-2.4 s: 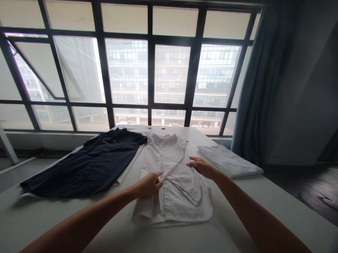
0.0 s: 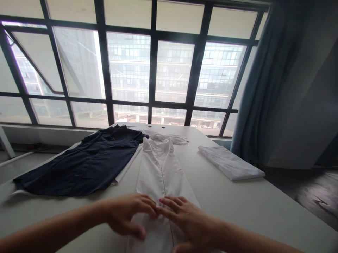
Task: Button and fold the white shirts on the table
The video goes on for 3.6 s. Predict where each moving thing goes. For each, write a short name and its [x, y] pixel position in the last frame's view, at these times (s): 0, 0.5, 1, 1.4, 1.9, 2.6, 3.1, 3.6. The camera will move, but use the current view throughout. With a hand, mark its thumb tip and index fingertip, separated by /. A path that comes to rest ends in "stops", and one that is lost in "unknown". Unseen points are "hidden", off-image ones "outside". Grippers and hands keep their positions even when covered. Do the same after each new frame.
white collared shirt: [163, 190] [163, 185] [160, 188] [161, 183] [160, 185] [162, 184] [162, 181] [164, 184]
left hand: [150, 238]/[162, 219] [165, 175]/[172, 171] [158, 169]/[162, 160] [153, 156]/[152, 149] [152, 148]/[149, 142] [172, 179]/[174, 167] [171, 178]/[175, 168] unknown
right hand: [170, 251]/[155, 204] [166, 211]/[156, 185] [169, 248]/[152, 215] [164, 226]/[151, 194] [163, 226]/[151, 193] [176, 149]/[168, 147] [171, 150]/[170, 148] [171, 148]/[173, 150]

